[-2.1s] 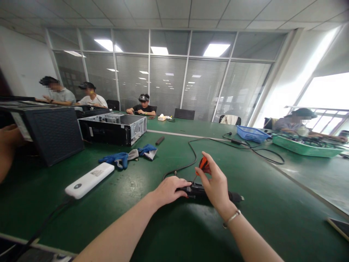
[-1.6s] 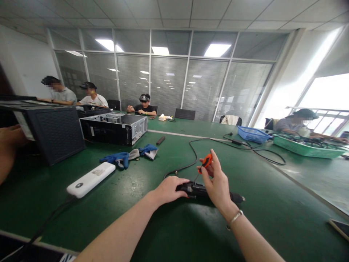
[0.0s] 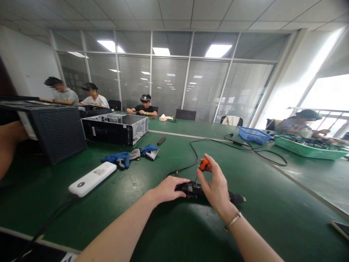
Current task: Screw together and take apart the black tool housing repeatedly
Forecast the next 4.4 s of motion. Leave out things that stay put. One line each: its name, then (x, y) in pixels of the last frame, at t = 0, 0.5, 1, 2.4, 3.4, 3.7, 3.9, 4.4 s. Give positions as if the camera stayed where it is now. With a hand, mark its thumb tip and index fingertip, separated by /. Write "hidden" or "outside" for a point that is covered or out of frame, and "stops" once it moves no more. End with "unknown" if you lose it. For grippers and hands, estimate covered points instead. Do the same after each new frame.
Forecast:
orange-handled screwdriver: (203, 167) (203, 168) (191, 177) (182, 179) stops
black corded electric tool body: (203, 192) (205, 193) (207, 192) (211, 193) stops
left hand: (187, 198)/(192, 182) (185, 198)/(188, 183) (178, 191)/(180, 186) (178, 187)/(180, 188) stops
right hand: (201, 171)/(205, 155) (202, 172)/(206, 156) (193, 184)/(195, 172) (184, 185)/(180, 171) (184, 186)/(181, 170) (185, 185)/(182, 171) stops

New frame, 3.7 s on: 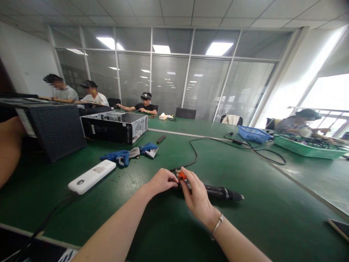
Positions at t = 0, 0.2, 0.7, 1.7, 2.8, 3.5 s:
orange-handled screwdriver: (182, 176) (183, 177) (183, 176) (193, 216) stops
black corded electric tool body: (210, 191) (211, 191) (212, 192) (206, 189) hidden (269, 182)
black tool housing cover: hidden hidden hidden (196, 187) hidden (261, 174)
right hand: (184, 183)/(181, 169) (184, 182)/(181, 170) (186, 184)/(183, 170) (207, 195)/(203, 182) unknown

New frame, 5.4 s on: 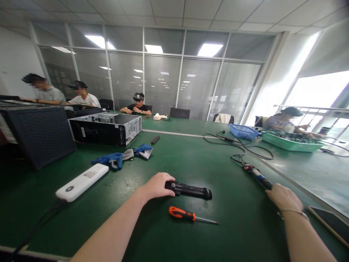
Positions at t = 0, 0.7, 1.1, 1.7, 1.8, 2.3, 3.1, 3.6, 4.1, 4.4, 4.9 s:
orange-handled screwdriver: (188, 215) (188, 215) (188, 215) (188, 215) (188, 215) (188, 215) (188, 215) (204, 171) (190, 181) (189, 180) (189, 178)
black corded electric tool body: (266, 183) (201, 180) (201, 183) (199, 182) (199, 182) (199, 183) (195, 183) (197, 186) stops
black tool housing cover: (188, 190) (192, 192) (189, 178) (189, 179) (188, 179) (188, 180) (187, 181) (190, 184) (182, 184) stops
left hand: (175, 197)/(177, 183) (177, 197)/(183, 181) (177, 185)/(178, 172) (174, 187)/(178, 174) (173, 187)/(178, 174) (172, 186)/(177, 174) (174, 188)/(176, 176) (177, 194)/(180, 180) stops
right hand: (266, 188)/(270, 190) (207, 186)/(201, 176) (208, 179)/(202, 174) (204, 184)/(198, 175) (204, 185)/(198, 175) (203, 187)/(197, 177) (187, 213)/(181, 196) (202, 175)/(212, 159) (192, 186)/(190, 173) (190, 184)/(188, 171) (190, 184)/(188, 170)

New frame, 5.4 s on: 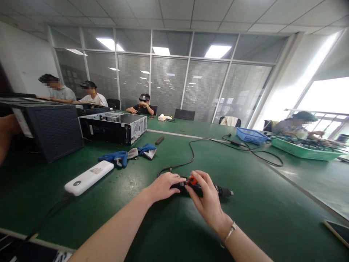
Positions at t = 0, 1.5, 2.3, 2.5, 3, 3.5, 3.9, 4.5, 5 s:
orange-handled screwdriver: (192, 180) (208, 172) (208, 171) (208, 171) (195, 169) (196, 168) (196, 170) stops
black tool housing cover: (184, 186) (194, 192) (195, 191) (195, 192) (191, 190) stops
left hand: (180, 193)/(186, 181) (182, 201)/(190, 186) stops
right hand: (193, 187)/(193, 172) (206, 176)/(217, 160) (206, 175)/(216, 160) (206, 176)/(215, 160) (196, 176)/(198, 160) (193, 173)/(196, 158) (194, 175)/(198, 159) (195, 177)/(197, 161) (193, 177)/(194, 164)

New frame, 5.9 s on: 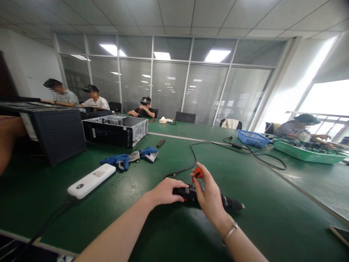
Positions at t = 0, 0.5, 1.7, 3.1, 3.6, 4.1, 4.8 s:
orange-handled screwdriver: (197, 174) (198, 174) (199, 178) (181, 182) (180, 180) stops
black corded electric tool body: (200, 197) (199, 196) (205, 199) (212, 200) stops
left hand: (184, 203)/(191, 189) (178, 197)/(182, 187) (177, 192)/(179, 190) (177, 190)/(177, 195) stops
right hand: (197, 179)/(197, 164) (196, 179)/(197, 164) (199, 184)/(208, 169) (181, 188)/(178, 174) stops

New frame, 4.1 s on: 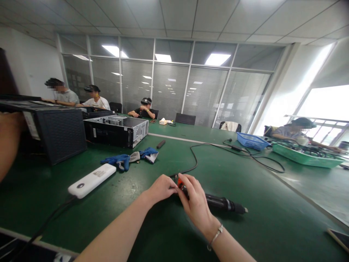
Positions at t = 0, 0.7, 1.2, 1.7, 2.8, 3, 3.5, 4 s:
orange-handled screwdriver: (180, 182) (179, 182) (181, 183) (182, 181) (182, 182) (182, 184) (191, 184) (172, 225)
right hand: (183, 189)/(179, 175) (184, 190)/(178, 175) (184, 189)/(180, 175) (185, 189)/(180, 174) (185, 189)/(180, 175) (183, 189)/(180, 176) (190, 193)/(197, 181) (180, 234)/(166, 220)

